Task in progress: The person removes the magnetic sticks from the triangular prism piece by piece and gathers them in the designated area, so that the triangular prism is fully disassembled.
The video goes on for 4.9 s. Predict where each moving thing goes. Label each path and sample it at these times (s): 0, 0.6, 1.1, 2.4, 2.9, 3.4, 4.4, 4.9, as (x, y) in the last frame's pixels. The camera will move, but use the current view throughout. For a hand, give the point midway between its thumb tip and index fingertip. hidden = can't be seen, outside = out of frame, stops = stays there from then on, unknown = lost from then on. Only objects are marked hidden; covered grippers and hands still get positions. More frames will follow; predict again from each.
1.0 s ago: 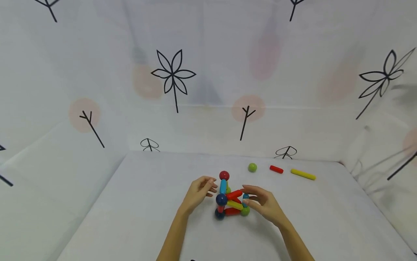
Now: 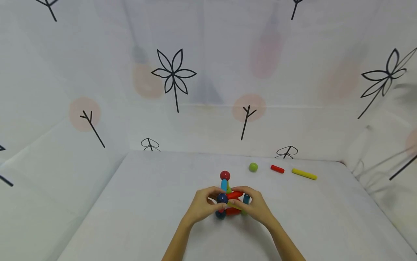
short red magnetic stick: (235, 195) (235, 196) (235, 200) (280, 188) (291, 185) (284, 181) (277, 175) (277, 173)
right hand: (237, 196) (238, 197) (239, 203) (286, 189) (301, 187) (295, 182) (288, 177) (289, 176)

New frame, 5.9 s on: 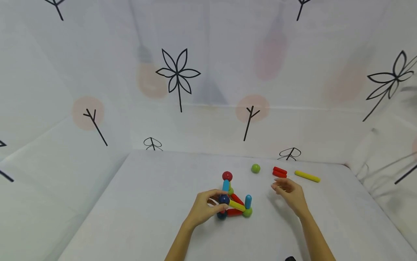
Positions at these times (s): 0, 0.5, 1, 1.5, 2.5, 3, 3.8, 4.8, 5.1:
magnetic stick-and-ball prism structure: (232, 202) (232, 202) (232, 202) (232, 203) (229, 196) (222, 187) stops
short blue magnetic stick: (248, 202) (248, 202) (248, 202) (249, 202) (253, 205) (238, 205) (237, 204) (235, 208) (246, 198)
red magnetic ball: (227, 176) (227, 176) (227, 176) (227, 176) (230, 172) (232, 168) stops
short blue magnetic stick: (226, 186) (226, 186) (226, 186) (226, 186) (225, 182) (221, 171) stops
left hand: (234, 200) (234, 200) (233, 201) (233, 199) (222, 207) (224, 202) (229, 204) stops
right hand: (280, 184) (251, 196) (244, 201) (252, 200) (259, 205) (245, 207) (244, 206) (242, 208) (254, 199)

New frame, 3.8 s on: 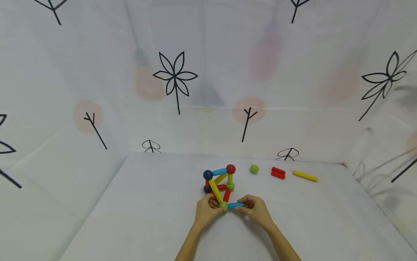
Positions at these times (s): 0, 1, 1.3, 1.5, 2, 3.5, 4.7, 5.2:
short blue magnetic stick: (236, 205) (234, 208) (245, 199) (260, 191) (279, 185) (279, 178) stops
red magnetic ball: (231, 169) (232, 169) (232, 169) (232, 169) (232, 169) (232, 169) (238, 177) (239, 182)
short blue magnetic stick: (220, 172) (221, 171) (221, 171) (221, 171) (221, 171) (221, 171) (225, 174) (229, 175)
left hand: (228, 205) (227, 205) (226, 206) (226, 206) (226, 206) (226, 206) (223, 208) (216, 203)
right hand: (243, 206) (241, 209) (253, 200) (269, 193) (289, 186) (291, 180) (242, 177) (242, 183)

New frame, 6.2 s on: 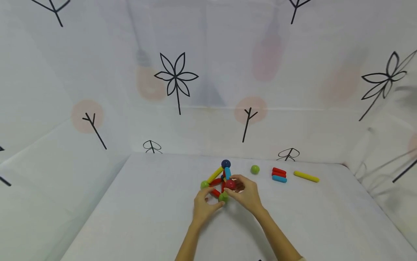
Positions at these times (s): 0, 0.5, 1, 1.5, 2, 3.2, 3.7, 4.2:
red magnetic ball: (230, 186) (227, 186) (225, 186) (226, 186) (228, 187) (243, 184) (257, 181) (255, 180)
left hand: (226, 195) (232, 187) stops
right hand: (233, 185) (230, 186) (229, 186) (230, 187) (232, 187) (248, 182) (262, 180) (262, 180)

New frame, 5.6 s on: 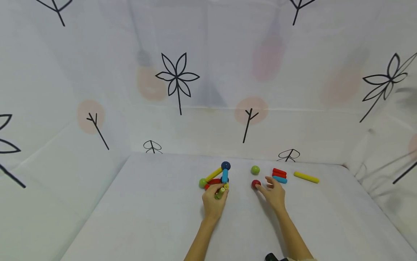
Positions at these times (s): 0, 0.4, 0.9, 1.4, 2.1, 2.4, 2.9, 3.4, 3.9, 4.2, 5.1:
magnetic stick-and-ball prism structure: (218, 181) (218, 181) (218, 185) (218, 189) (220, 203) (221, 204) stops
red magnetic ball: (256, 184) (278, 209) stops
short blue magnetic stick: (225, 176) (225, 176) (228, 179) (228, 181) (229, 185) (230, 184) (232, 181) (256, 180) (274, 184) (267, 177) (283, 188)
left hand: (232, 187) (233, 189) (237, 193) (241, 197) (223, 179) (224, 182) stops
right hand: (268, 181) (253, 177) (236, 181) (235, 183) (236, 186) (238, 184) (239, 182) (265, 182) (283, 184) (276, 179) (294, 189)

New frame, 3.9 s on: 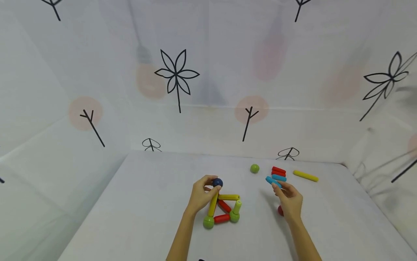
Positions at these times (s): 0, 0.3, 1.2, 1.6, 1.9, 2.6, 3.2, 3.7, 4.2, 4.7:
red magnetic ball: (281, 210) (281, 210) (281, 210) (281, 210) (281, 210) (288, 214) (274, 198) (250, 174) (238, 167) (238, 166)
short blue magnetic stick: (274, 183) (267, 176) (282, 187) (281, 183) stops
right hand: (283, 183) (276, 178) (294, 188) (293, 185) (295, 183) (288, 209) (276, 196) (256, 172) (244, 166) (245, 166)

